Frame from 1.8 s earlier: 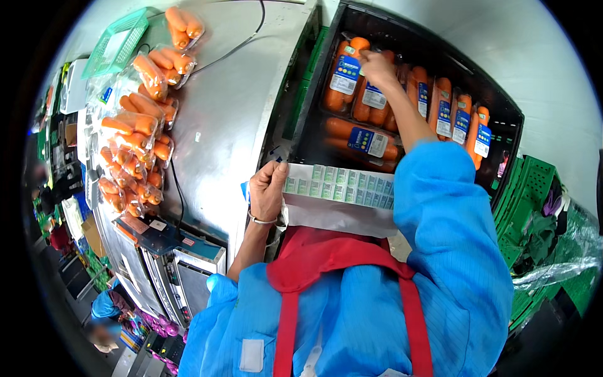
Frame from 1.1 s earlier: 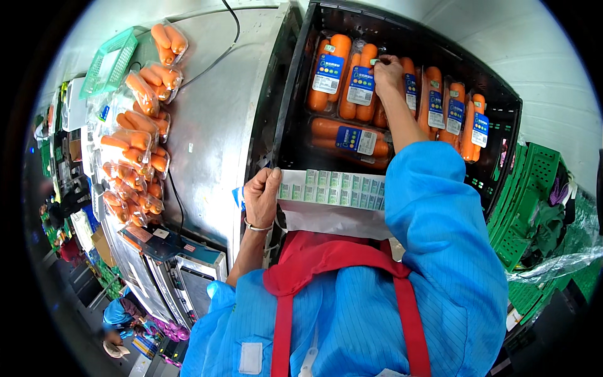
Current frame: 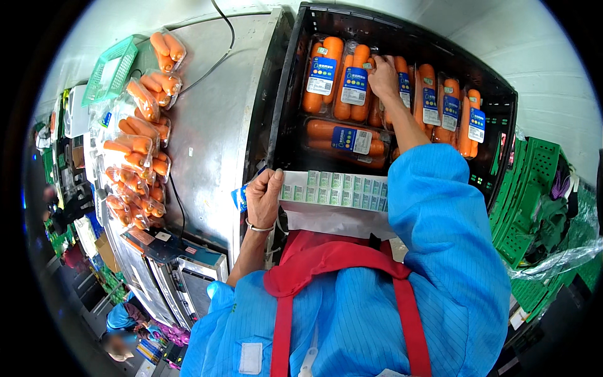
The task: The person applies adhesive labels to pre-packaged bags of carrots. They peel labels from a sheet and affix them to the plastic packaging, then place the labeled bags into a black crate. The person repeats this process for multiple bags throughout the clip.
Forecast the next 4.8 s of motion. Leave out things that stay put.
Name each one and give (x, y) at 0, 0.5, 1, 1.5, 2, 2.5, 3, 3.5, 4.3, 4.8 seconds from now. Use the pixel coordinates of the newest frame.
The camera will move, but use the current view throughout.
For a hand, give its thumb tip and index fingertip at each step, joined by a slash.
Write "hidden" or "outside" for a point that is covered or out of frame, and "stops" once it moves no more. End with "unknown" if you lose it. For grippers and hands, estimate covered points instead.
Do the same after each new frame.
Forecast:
white sheet of small green stickers: (334, 200) (334, 201) (337, 200) (337, 200) (339, 195) (335, 187) (349, 184) (385, 186) (372, 188) (368, 188)
left hand: (280, 172)/(279, 188) (278, 172)/(280, 187) (278, 172)/(278, 188) (279, 172)/(279, 188) (278, 161)/(280, 177) (284, 138)/(284, 153) (294, 136)/(294, 148) (395, 126)/(396, 116) (369, 134)/(362, 131) (368, 134)/(362, 131)
right hand: (374, 69)/(374, 56) (373, 67)/(373, 61) (375, 68)/(376, 65) (370, 62)/(373, 64) (372, 77)/(368, 66) (325, 154)/(322, 143) (380, 86)/(376, 85) (441, 86)/(438, 86) (406, 70)/(409, 72) (396, 68)/(401, 70)

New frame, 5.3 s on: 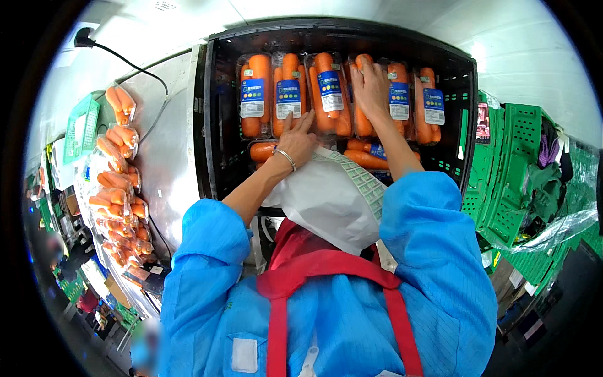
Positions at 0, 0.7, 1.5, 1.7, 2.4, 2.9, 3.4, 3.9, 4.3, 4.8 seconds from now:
white sheet of small green stickers: (330, 196) (338, 196) (348, 188) (350, 182) (243, 279) (252, 278) (259, 269) (263, 265) (267, 261) (271, 258)
left hand: (315, 144)/(310, 141) (313, 144)/(305, 140) (311, 144)/(305, 138) (314, 135)/(307, 133) (170, 319)/(177, 318) (200, 298)/(204, 303) (207, 286)/(210, 291) (212, 280)/(215, 285) (216, 275)/(219, 279) (218, 271)/(221, 277)
right hand: (353, 71)/(361, 58) (389, 88)/(400, 76) (401, 83)/(415, 73) (415, 82)/(426, 74) (378, 132)/(374, 128) (382, 173)/(366, 155) (373, 167)/(368, 138) (370, 175)/(361, 141) (367, 176)/(358, 138) (367, 175)/(355, 139)

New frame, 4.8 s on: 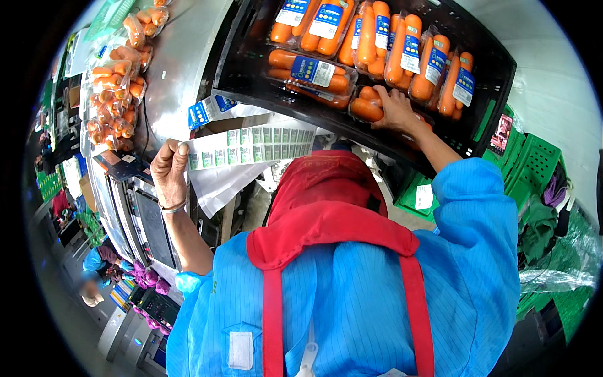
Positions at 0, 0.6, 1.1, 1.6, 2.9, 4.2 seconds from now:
white sheet of small green stickers: (247, 154) (248, 152) (239, 153) (262, 151) (239, 158) (284, 151)
left hand: (185, 145)/(186, 156) (192, 142)/(192, 152) (187, 129)/(189, 128) (221, 122)/(217, 119) (206, 139)/(203, 138) (232, 121)/(228, 117)
right hand: (376, 125)/(377, 86) (373, 116)/(390, 82) (294, 146)/(285, 124) (253, 114)/(251, 111) (290, 58)/(290, 47) (389, 90)/(386, 89)

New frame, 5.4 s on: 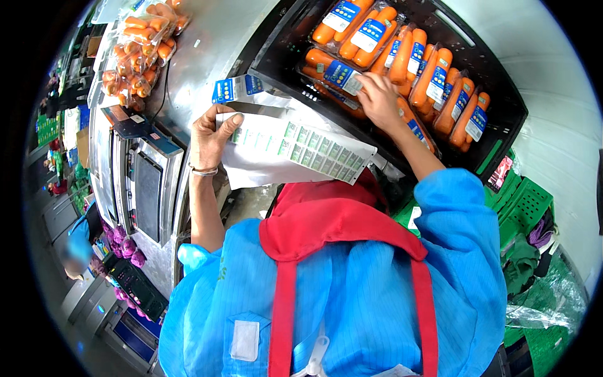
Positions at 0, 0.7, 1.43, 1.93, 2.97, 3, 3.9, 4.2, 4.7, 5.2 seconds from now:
white sheet of small green stickers: (292, 149) (272, 152) (427, 156) (436, 221) hidden hidden hidden (450, 225) stops
clear pack of carrots: hidden hidden hidden hidden (115, 57) (114, 56) (155, 12) (340, 19) (355, 44) hidden
clear pack of carrots: hidden hidden hidden hidden (140, 29) (138, 28) outside (394, 66) (386, 55) hidden
left hand: (243, 119)/(238, 115) (217, 121)/(215, 122) (364, 51)/(378, 38) (243, 95)/(245, 89) (143, 40)/(125, 49) (142, 41)/(125, 49) (142, 48)/(138, 37) (317, 30)/(321, 17) (340, 63)/(336, 53) (151, 53)/(152, 51)
right hand: (360, 92)/(358, 77) (335, 80)/(323, 67) (438, 212)/(440, 201) (447, 239)/(453, 238) (151, 37)/(173, 10) (150, 39)/(170, 11) (294, 28)/(301, 14) (384, 77)/(396, 82) (367, 71)/(405, 74) outside

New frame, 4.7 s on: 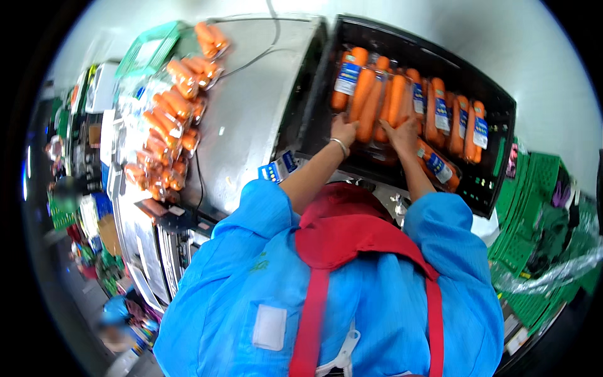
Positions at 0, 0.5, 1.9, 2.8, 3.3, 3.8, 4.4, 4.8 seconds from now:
strip of blue and white labels: (279, 167) (279, 167) (279, 167) (279, 167) (279, 167) (279, 167) (275, 170) (300, 185)
blue and white product label: hidden hidden hidden hidden hidden hidden (270, 173) (302, 181)
clear pack of carrots: hidden (158, 125) (159, 128) (425, 103) (427, 118) (424, 124) stops
clear pack of carrots: hidden (169, 107) (225, 70) (441, 132) (455, 135) (448, 136) stops
left hand: (357, 122)/(349, 112) (179, 144)/(177, 142) (151, 142)/(165, 126) (404, 115)/(412, 117) (428, 169)/(433, 143) (403, 155)/(407, 141) (283, 168)/(278, 169) (316, 191)/(319, 185)
right hand: (382, 122)/(413, 114) (223, 62)/(232, 71) (293, 61)/(286, 60) (447, 137)/(440, 133) (459, 143)/(457, 138) (455, 146)/(457, 145) (321, 166)/(315, 164) (317, 170)/(314, 169)

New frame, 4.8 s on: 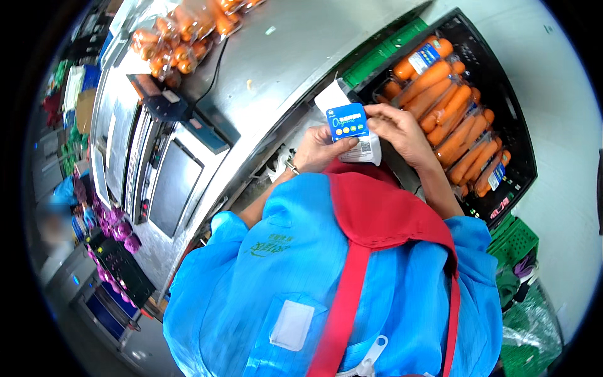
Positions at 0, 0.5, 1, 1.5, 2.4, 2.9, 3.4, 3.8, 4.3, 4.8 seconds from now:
strip of blue and white labels: (350, 127) (379, 113) (331, 128) (344, 150) (350, 154) (332, 166) (307, 143) (317, 135) (324, 133) (337, 126)
blue and white product label: (349, 124) (409, 164) (424, 88) (421, 87) (426, 84) (432, 92) stops
left hand: (353, 141)/(357, 136) (359, 131)/(364, 124) (321, 125)/(318, 118) (326, 137)/(327, 128) (345, 150)/(345, 134) (342, 140)/(339, 133) (318, 120)/(314, 117) (330, 116)/(325, 108) (299, 94)/(296, 83) (310, 87)/(310, 79)
right hand: (370, 122)/(364, 118) (438, 161)/(434, 150) (426, 91)/(430, 90) (423, 89)/(426, 93) (429, 86)/(431, 90) (438, 72)/(442, 70) (331, 120)/(323, 105) (344, 116)/(339, 108) (341, 112)/(345, 115) (351, 120)/(354, 119)

